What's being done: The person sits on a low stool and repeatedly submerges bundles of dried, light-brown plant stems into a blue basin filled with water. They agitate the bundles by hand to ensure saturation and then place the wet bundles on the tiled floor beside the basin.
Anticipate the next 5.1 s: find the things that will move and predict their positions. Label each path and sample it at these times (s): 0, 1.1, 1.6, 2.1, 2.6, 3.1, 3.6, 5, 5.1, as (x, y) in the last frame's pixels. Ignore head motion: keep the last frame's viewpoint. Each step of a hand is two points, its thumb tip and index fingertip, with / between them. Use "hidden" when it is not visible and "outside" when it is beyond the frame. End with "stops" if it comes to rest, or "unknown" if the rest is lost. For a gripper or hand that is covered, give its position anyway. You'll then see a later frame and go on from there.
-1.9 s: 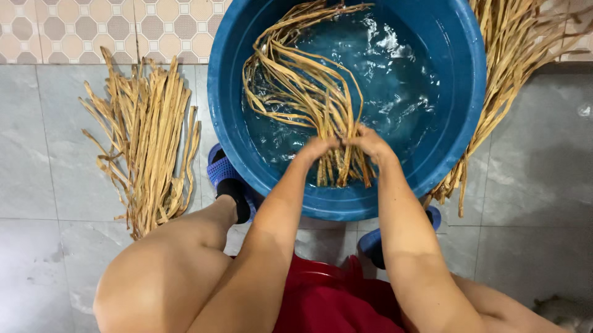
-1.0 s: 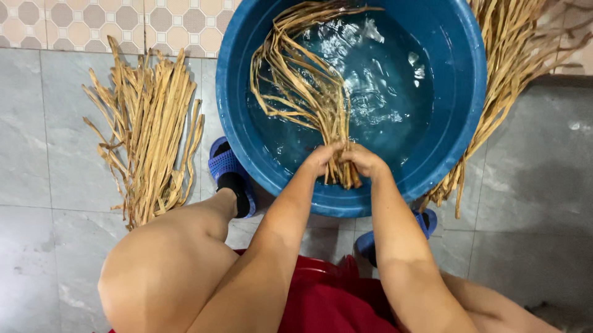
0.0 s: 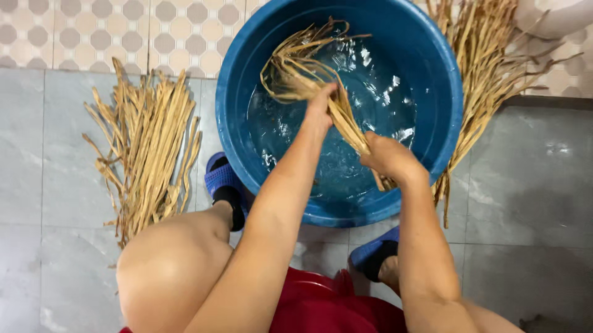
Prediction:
bundle of dried plant stems: (324, 97) (288, 125) (315, 143) (334, 156) (334, 156) (336, 152) (342, 161) (292, 151) (289, 141)
left hand: (335, 84)/(338, 86) (295, 119)/(276, 112) (328, 123)/(326, 138) (329, 144)/(335, 146) (329, 134)/(344, 142) (340, 140)/(344, 149) (341, 168)/(338, 159) (282, 130)/(296, 144) (283, 128)/(302, 133)
right hand: (361, 161)/(367, 146) (338, 184)/(337, 181) (337, 152)/(333, 146) (351, 134)/(347, 132) (335, 127)/(334, 124) (350, 127)/(346, 130) (347, 124)/(346, 125) (299, 136)/(302, 134) (285, 137)/(296, 128)

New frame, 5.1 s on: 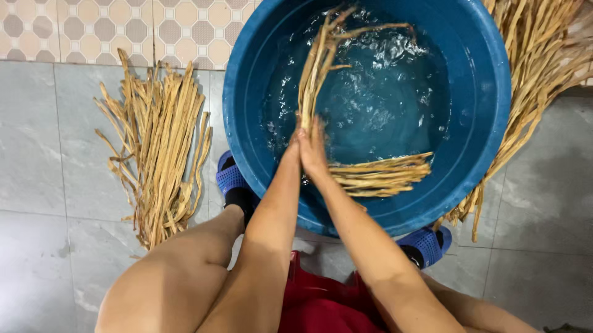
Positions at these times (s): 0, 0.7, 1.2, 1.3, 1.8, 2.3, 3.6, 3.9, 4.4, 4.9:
bundle of dried plant stems: (308, 130) (326, 133) (330, 133) (325, 133) (310, 129) (306, 130) (327, 95) (345, 104) (330, 104) (324, 103)
left hand: (301, 114)/(322, 118) (330, 117)/(338, 120) (337, 131)/(342, 130) (332, 122)/(338, 122) (287, 115)/(295, 116) (289, 124)/(311, 125) (326, 112)/(336, 112) (338, 120)/(328, 122) (331, 121)/(351, 125) (342, 127)/(339, 125)
right hand: (304, 129)/(315, 116) (336, 121)/(340, 107) (351, 108)/(351, 106) (363, 112)/(364, 110) (374, 113)/(411, 87) (320, 163)/(322, 152) (337, 121)/(337, 118) (387, 123)/(388, 126) (335, 134)/(348, 121) (344, 143)/(351, 124)

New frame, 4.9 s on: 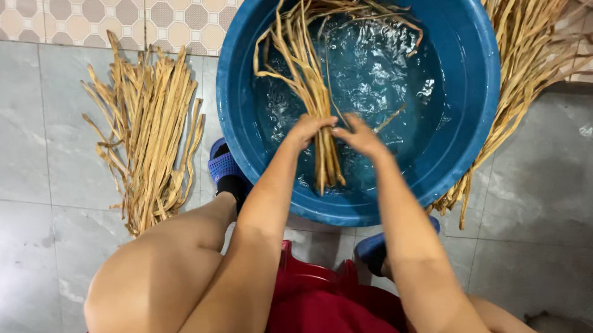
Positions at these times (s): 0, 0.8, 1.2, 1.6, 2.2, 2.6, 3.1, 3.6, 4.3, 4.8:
bundle of dried plant stems: (315, 93) (325, 87) (329, 83) (330, 83) (332, 76) (337, 73) (345, 100) outside (398, 68) outside
left hand: (333, 117)/(330, 115) (347, 113)/(354, 102) (345, 115)/(356, 89) (351, 103)/(357, 84) (357, 96)/(358, 80) (352, 96)/(357, 114) (323, 118)/(312, 128) outside (379, 37)/(376, 0) outside
right hand: (334, 132)/(341, 115) (370, 96)/(369, 99) (384, 68)/(372, 60) (354, 118)/(352, 101) (357, 132)/(355, 118) (331, 127)/(336, 108) (387, 154)/(394, 146) outside (437, 108)/(444, 103) outside

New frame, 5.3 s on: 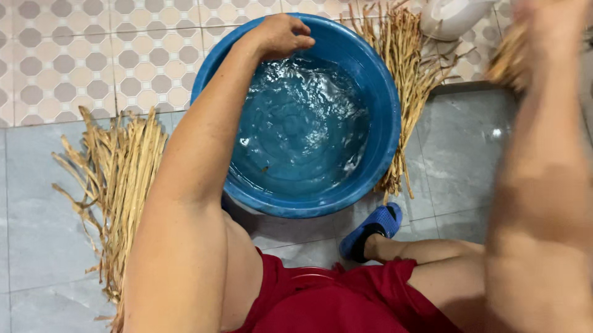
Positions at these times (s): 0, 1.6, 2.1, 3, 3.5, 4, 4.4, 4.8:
bundle of dried plant stems: hidden (131, 182) (128, 200) (10, 186) (174, 139) (311, 99) (348, 87) (316, 100)
right hand: outside (292, 158)/(292, 152) (297, 160)/(297, 155) (295, 151)/(293, 146) (232, 115)/(250, 11) (295, 89)/(303, 62) (334, 74)/(344, 58) (306, 134)/(309, 115)

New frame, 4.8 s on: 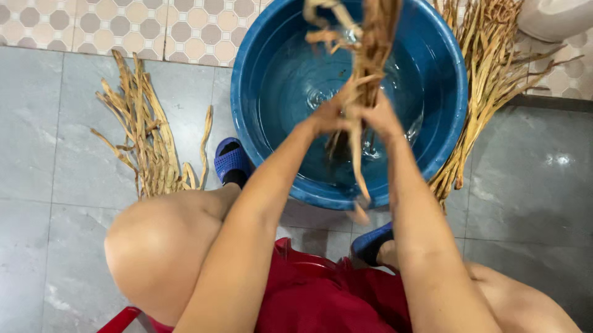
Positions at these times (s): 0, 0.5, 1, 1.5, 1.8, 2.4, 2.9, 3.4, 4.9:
bundle of dried plant stems: (369, 69) (339, 86) (329, 90) (331, 89) (330, 100) (329, 104) (326, 105) (304, 17) (317, 132)
left hand: (358, 132)/(358, 81) (346, 94)/(341, 95) (339, 130)/(334, 133) (343, 131)/(327, 136) (341, 146)/(324, 143) (314, 147)/(304, 145) (285, 97)/(280, 93) (279, 48)/(267, 29) (324, 119)/(280, 102)
right hand: (348, 107)/(356, 86) (351, 99)/(349, 94) (332, 141)/(333, 135) (326, 146)/(327, 144) (324, 161)/(328, 160) (343, 142)/(341, 143) (349, 132)/(349, 136) (356, 118)/(350, 122) (372, 177)/(359, 167)

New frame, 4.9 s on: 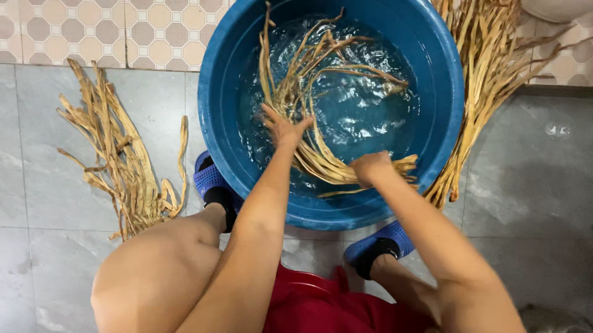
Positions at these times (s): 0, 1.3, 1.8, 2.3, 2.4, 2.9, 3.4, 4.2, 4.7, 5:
bundle of dried plant stems: (304, 134) (317, 153) (314, 152) (315, 155) (305, 156) (318, 157) (314, 157) (297, 145) (294, 138) (313, 143)
left hand: (311, 120)/(260, 104) (327, 138)/(325, 134) (312, 114)/(325, 123) (312, 114)/(327, 120) (303, 109)/(318, 117) (314, 124)/(323, 129) (312, 117)/(322, 123) (282, 110)/(271, 108) (280, 120)/(299, 124) (293, 112)/(302, 111)
right hand: (367, 183)/(353, 171) (332, 112)/(339, 107) (323, 120)/(331, 112) (322, 112)/(323, 104) (308, 118)/(311, 107) (338, 123)/(345, 107) (320, 115)/(318, 117) (341, 120)/(334, 126) (288, 143)/(297, 130) (318, 131)/(328, 121)

